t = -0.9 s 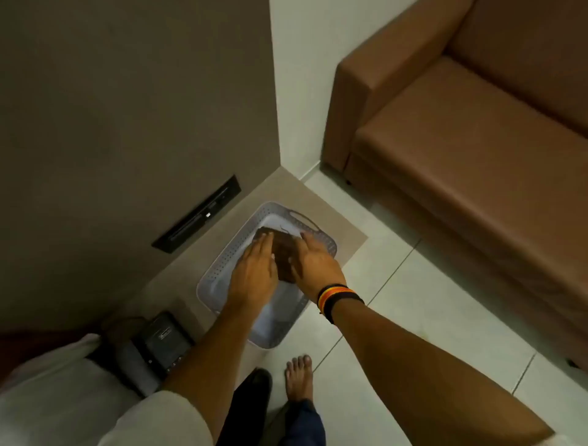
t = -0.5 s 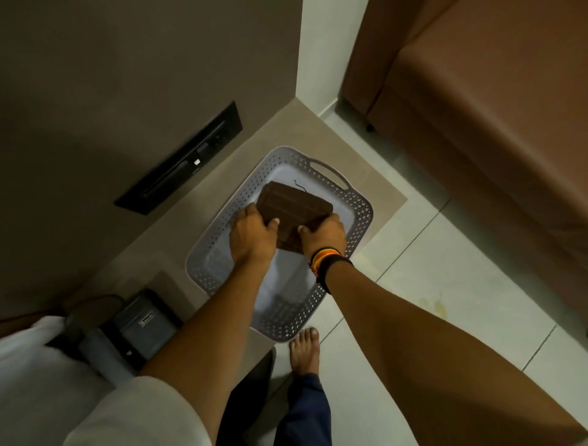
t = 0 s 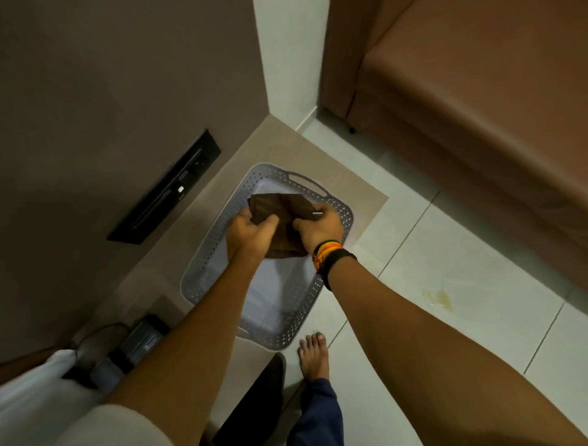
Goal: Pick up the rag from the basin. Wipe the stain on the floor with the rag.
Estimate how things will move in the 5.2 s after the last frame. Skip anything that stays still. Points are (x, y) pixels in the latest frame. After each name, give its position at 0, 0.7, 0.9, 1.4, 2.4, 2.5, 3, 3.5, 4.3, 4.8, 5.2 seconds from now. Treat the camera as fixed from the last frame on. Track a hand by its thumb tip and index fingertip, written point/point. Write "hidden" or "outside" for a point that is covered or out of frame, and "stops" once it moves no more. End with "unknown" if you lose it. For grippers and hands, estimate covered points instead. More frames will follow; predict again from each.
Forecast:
dark brown rag: (283, 223) (482, 332) (470, 354) (444, 336) (443, 293) (426, 292) (442, 288) (442, 293) (494, 346) (420, 343) (445, 372)
left hand: (273, 219)/(266, 218) (473, 333)/(463, 321) (464, 363)/(454, 349) (396, 321)/(405, 274) (400, 321)/(409, 270) (401, 320)/(410, 269) (400, 319)/(408, 269) (402, 320)/(408, 269) (400, 321)/(408, 269) (401, 312)/(410, 276) (445, 350)/(426, 333)
right hand: (298, 225)/(305, 214) (505, 340)/(510, 329) (491, 356)/(497, 348) (435, 321)/(457, 328) (433, 285)/(450, 279) (414, 285)/(425, 273) (431, 282)/(441, 269) (431, 288)/(441, 274) (490, 331)/(511, 337) (408, 347)/(412, 324) (460, 362)/(449, 352)

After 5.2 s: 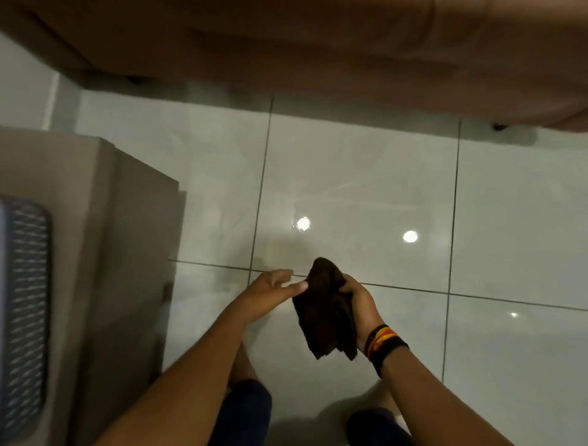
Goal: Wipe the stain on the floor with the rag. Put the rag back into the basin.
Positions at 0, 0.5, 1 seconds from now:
dark brown rag: (325, 309) outside outside
left hand: (309, 285)/(298, 273) outside outside
right hand: (338, 287)/(323, 282) outside outside

